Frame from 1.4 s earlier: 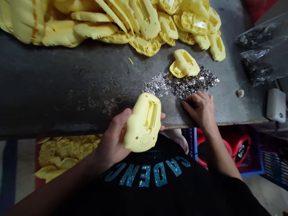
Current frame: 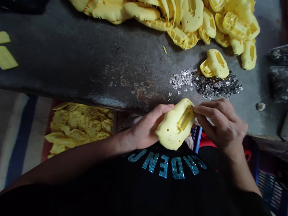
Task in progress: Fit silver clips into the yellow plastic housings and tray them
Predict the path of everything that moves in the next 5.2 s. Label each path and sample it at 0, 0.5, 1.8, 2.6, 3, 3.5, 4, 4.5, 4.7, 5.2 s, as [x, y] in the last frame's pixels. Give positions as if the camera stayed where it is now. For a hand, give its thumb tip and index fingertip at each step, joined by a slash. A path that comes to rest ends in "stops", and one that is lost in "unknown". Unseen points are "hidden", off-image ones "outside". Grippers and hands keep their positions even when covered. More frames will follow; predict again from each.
yellow plastic housing: [176, 124] [174, 124] [183, 128] [155, 104] [139, 90] [149, 96] [167, 113] [174, 118] stops
small silver clip: hidden hidden hidden hidden hidden [179, 92] [177, 106] [185, 113] [183, 113] [181, 112]
left hand: [178, 103]/[189, 109] [177, 105]/[188, 104] [182, 154]/[191, 115] unknown
right hand: [196, 114]/[190, 110] [196, 114]/[190, 109] [189, 121]/[194, 111] [170, 119]/[167, 113] [187, 92]/[183, 93] [182, 93]/[183, 95] [179, 108]/[181, 111] [182, 117]/[190, 113] [183, 119]/[189, 114] [179, 116]/[185, 113]

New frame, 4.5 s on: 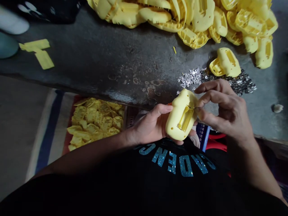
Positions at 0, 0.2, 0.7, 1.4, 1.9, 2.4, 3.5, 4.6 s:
yellow plastic housing: [182, 115] [181, 115] [180, 115] [180, 115] [183, 121] [191, 123] [176, 105] [180, 111]
small silver clip: [193, 110] [191, 109] [189, 108] [189, 104] hidden hidden hidden hidden
small silver clip: hidden hidden hidden hidden hidden hidden [199, 95] [192, 107]
left hand: [174, 105]/[195, 106] [175, 106]/[195, 105] [173, 106]/[192, 104] [171, 104]/[193, 103] [180, 120]/[185, 107] [188, 125]/[186, 127] [171, 101]/[182, 96] [172, 100]/[188, 107]
right hand: [190, 113]/[197, 110] [191, 115]/[197, 111] [187, 111]/[193, 110] [191, 107]/[191, 105] [188, 117]/[189, 100] [198, 121]/[211, 106] [202, 94]/[199, 95] [197, 111]/[194, 110]

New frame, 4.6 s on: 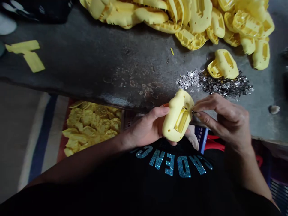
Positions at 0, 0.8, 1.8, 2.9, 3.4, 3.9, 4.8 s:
yellow plastic housing: [178, 116] [176, 119] [177, 118] [171, 117] hidden hidden hidden
yellow plastic housing: [226, 64] [226, 64] [226, 64] [226, 64] [226, 64] [224, 62] [173, 92]
small silver clip: [191, 111] [187, 113] [184, 111] hidden hidden hidden hidden
left hand: [170, 105]/[187, 111] [170, 108]/[190, 115] [169, 107]/[192, 111] [160, 139]/[167, 115] unknown
right hand: [196, 116]/[193, 114] [191, 118]/[187, 116] [191, 116]/[181, 115] [172, 118]/[180, 94] [201, 83]/[200, 75] [215, 74]/[227, 59] [187, 115]/[193, 83]

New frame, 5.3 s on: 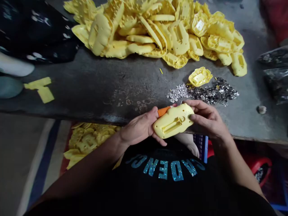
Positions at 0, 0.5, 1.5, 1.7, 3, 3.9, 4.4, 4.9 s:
yellow plastic housing: [174, 121] [179, 138] [163, 122] [165, 126] [168, 132] [162, 145] [165, 145] [166, 144]
small silver clip: hidden hidden [193, 116] [193, 116] [179, 109] [176, 122] [180, 124] hidden
left hand: [156, 108]/[175, 113] [166, 128]/[180, 137] [160, 105]/[179, 116] [163, 110]/[181, 120] [164, 113]/[182, 118] [170, 111]/[185, 133] [172, 117]/[181, 126] [169, 117]/[184, 118]
right hand: [189, 117]/[186, 103] [192, 138]/[182, 121] [197, 116]/[195, 116] [195, 119]/[194, 118] [182, 113]/[181, 112] [179, 127]/[175, 126] [185, 128]/[180, 129] [187, 128]/[178, 126]

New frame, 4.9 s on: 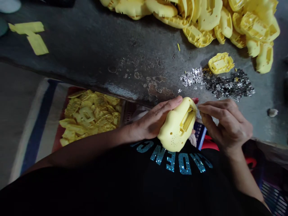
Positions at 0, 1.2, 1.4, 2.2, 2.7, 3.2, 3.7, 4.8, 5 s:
yellow plastic housing: [178, 124] [176, 126] [167, 122] [166, 97] [170, 102] [174, 107] [180, 118] [184, 117] [187, 119]
small silver clip: hidden hidden hidden hidden [197, 100] [197, 98] [191, 112] hidden hidden
left hand: [186, 97]/[197, 103] [158, 152]/[173, 94] [163, 144]/[173, 91] [158, 81]/[172, 80] [161, 87]/[177, 85] [169, 92]/[184, 95] [182, 97]/[195, 106] [183, 100]/[193, 101] [188, 123]/[192, 102]
right hand: [199, 114]/[195, 108] [187, 113]/[189, 107] [179, 108]/[178, 106] [212, 100]/[211, 100] [202, 103]/[198, 102] [200, 100]/[199, 100] [194, 116]/[189, 114] [194, 116]/[197, 101] [189, 116]/[194, 98]

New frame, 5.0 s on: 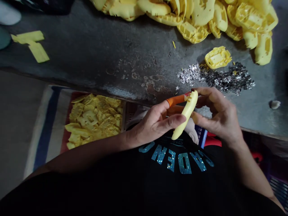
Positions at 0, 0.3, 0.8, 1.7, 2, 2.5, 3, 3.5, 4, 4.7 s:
yellow plastic housing: [185, 115] [190, 112] [188, 120] [159, 88] [154, 88] [149, 91] [156, 97] [169, 109] [174, 109] [173, 108]
small silver clip: hidden hidden hidden hidden hidden [176, 89] [176, 92] [175, 98] [180, 99] [178, 98]
left hand: [185, 118]/[190, 98] [183, 135]/[190, 111] [183, 135]/[190, 98] [148, 77]/[168, 82] [132, 73]/[166, 82] [127, 78]/[160, 83] [144, 84]/[166, 88] [161, 90]/[184, 97] [167, 93]/[187, 94] [164, 96]/[181, 93]
right hand: [187, 112]/[191, 94] [191, 114]/[198, 95] [191, 118]/[197, 96] [200, 81]/[199, 81] [204, 88]/[202, 88] [178, 88]/[177, 91] [178, 89]/[178, 93] [179, 98]/[174, 99] [184, 98]/[186, 98] [184, 100]/[179, 103]

